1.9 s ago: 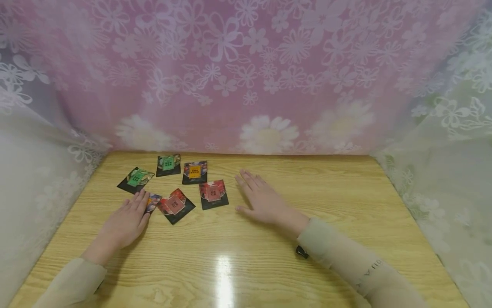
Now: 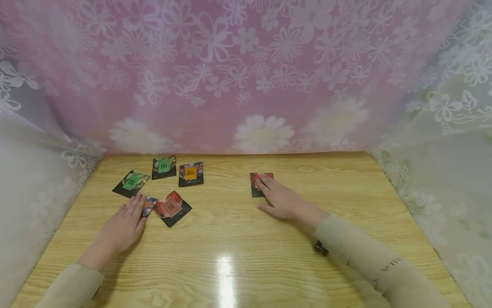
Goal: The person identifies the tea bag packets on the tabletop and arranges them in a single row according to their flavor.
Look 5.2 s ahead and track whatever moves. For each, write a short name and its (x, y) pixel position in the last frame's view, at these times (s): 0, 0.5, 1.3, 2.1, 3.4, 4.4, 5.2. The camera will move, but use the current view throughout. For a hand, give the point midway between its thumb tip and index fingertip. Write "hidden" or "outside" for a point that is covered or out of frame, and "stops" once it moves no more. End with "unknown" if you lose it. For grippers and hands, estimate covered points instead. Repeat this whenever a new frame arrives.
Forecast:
red tea bag packet: (263, 185) (290, 182) (322, 183) (338, 185) stops
right hand: (262, 192) (289, 189) (321, 189) (336, 190) (268, 186) (190, 204) (176, 217)

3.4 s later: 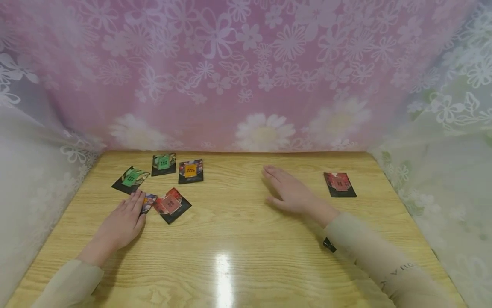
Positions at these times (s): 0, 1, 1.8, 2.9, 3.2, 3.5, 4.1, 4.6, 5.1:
red tea bag packet: (172, 205) (172, 205) (172, 206) (208, 199) (217, 197) (228, 194) (256, 187) (278, 183) (292, 184)
right hand: (269, 185) (190, 202) (176, 215) (213, 208) (223, 205) (233, 202) (261, 195) (283, 192) (296, 192)

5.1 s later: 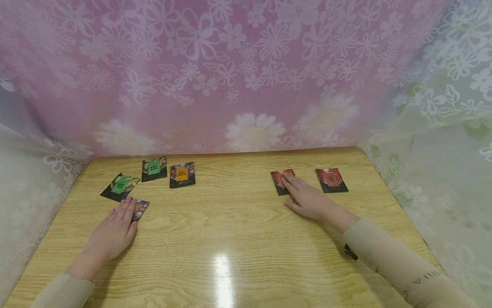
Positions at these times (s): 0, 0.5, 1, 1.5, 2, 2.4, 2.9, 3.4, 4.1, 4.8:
orange and purple tea bag packet: (134, 212) (134, 212) (134, 212) (134, 212) (137, 212) (156, 210) (181, 207) (208, 198) (239, 189) (252, 184)

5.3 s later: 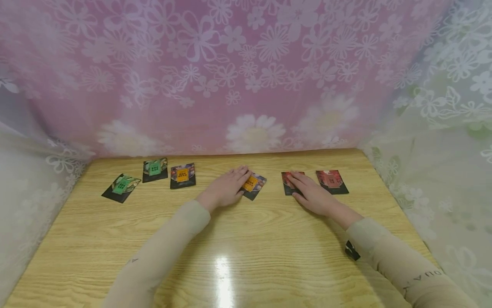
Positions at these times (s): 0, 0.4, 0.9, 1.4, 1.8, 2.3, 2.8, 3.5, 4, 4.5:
orange and purple tea bag packet: (251, 185) (251, 184) (260, 186) stops
orange and purple tea bag packet: (183, 175) (183, 175) (183, 175) (183, 175) (183, 175) (183, 175) (183, 175) (183, 175) (185, 176) (200, 181)
left hand: (254, 181) (263, 185) (273, 185) unknown

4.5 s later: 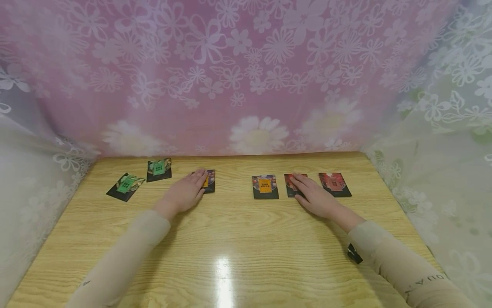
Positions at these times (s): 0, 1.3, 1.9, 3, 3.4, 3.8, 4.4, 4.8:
orange and purple tea bag packet: (203, 181) (229, 188) hidden (230, 188) stops
green tea bag packet: (159, 169) (159, 169) (159, 169) (159, 169) (159, 169) (160, 170) (169, 177) (179, 182)
left hand: (213, 181) (240, 188) unknown

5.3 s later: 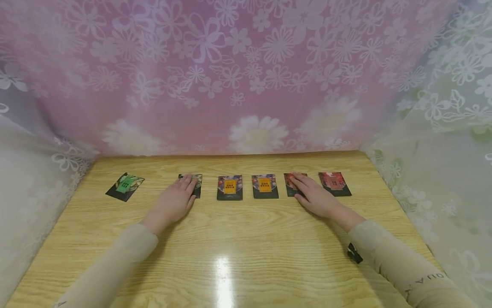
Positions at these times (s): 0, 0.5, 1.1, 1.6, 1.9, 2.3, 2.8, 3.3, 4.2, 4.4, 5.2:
green tea bag packet: (125, 187) (125, 187) (125, 187) (125, 187) (125, 187) (125, 187) (125, 187) (133, 189) (153, 188) (158, 188) (160, 189)
left hand: (202, 187) (208, 189) (210, 188) (199, 185) (176, 183) (152, 183) (130, 185) (139, 186) (160, 186) (164, 186) (169, 188)

